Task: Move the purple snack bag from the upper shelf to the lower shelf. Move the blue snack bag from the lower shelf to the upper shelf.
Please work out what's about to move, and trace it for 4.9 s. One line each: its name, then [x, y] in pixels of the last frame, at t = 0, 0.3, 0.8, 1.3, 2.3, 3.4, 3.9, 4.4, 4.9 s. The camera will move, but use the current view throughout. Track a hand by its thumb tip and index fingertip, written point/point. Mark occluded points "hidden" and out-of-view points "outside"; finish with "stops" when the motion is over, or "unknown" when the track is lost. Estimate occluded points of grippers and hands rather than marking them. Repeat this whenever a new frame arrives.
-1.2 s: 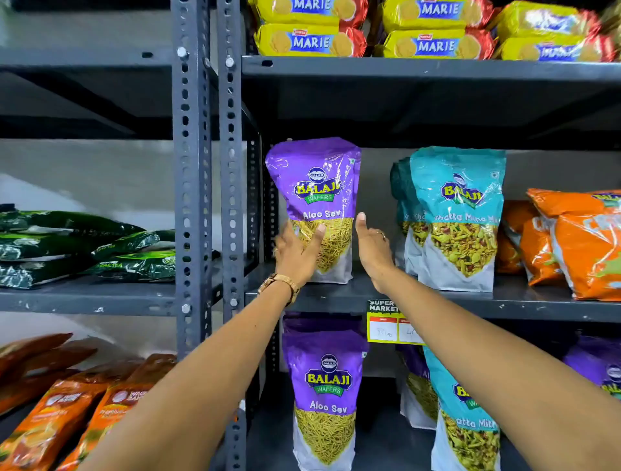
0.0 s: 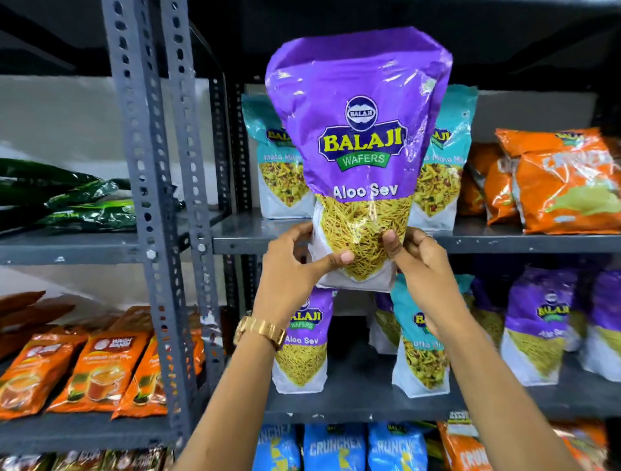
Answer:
purple Aloo Sev snack bag: [360, 160] [413, 259] [430, 348] [372, 342] [360, 336] stops
teal-blue Khatta Mitha snack bag: [419, 340] [419, 340] [419, 340] [419, 340] [447, 314] [551, 296] [344, 124] [290, 150] [293, 149]
left hand: [353, 257]/[325, 227] [394, 357]/[375, 308] [428, 421]/[404, 374] [372, 394]/[356, 361] [436, 363]/[408, 336] [513, 378]/[475, 325] [332, 196]/[308, 167] [283, 194]/[265, 175] [288, 197]/[267, 166]
right hand: [383, 235]/[375, 238] [436, 342]/[425, 320] [452, 404]/[448, 386] [392, 383]/[393, 364] [433, 353]/[439, 338] [551, 368]/[534, 337] [347, 168]/[352, 176] [289, 169]/[306, 185] [297, 174]/[316, 179]

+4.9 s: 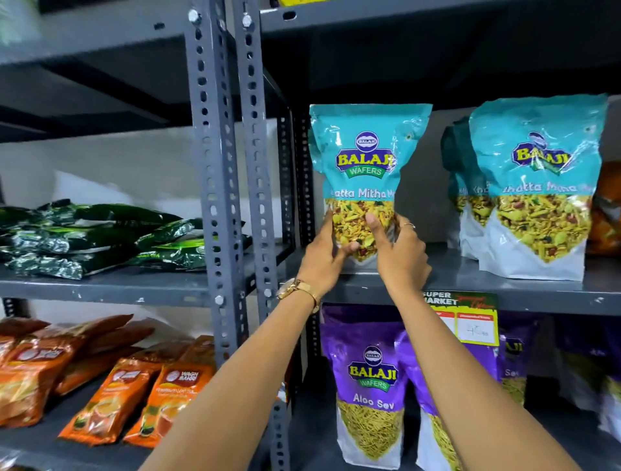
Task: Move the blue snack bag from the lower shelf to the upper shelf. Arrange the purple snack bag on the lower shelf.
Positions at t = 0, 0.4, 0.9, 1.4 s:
purple Aloo Sev snack bag: [432, 403] [432, 403] [432, 403] [468, 395]
teal-blue Khatta Mitha snack bag: [365, 185] [364, 205] stops
left hand: [360, 239]/[336, 204] [358, 252]/[332, 222] [440, 461]/[419, 424] [478, 464]/[445, 429]
right hand: [371, 213]/[391, 216] [377, 237]/[414, 214] [476, 428]/[504, 422] [502, 447]/[508, 433]

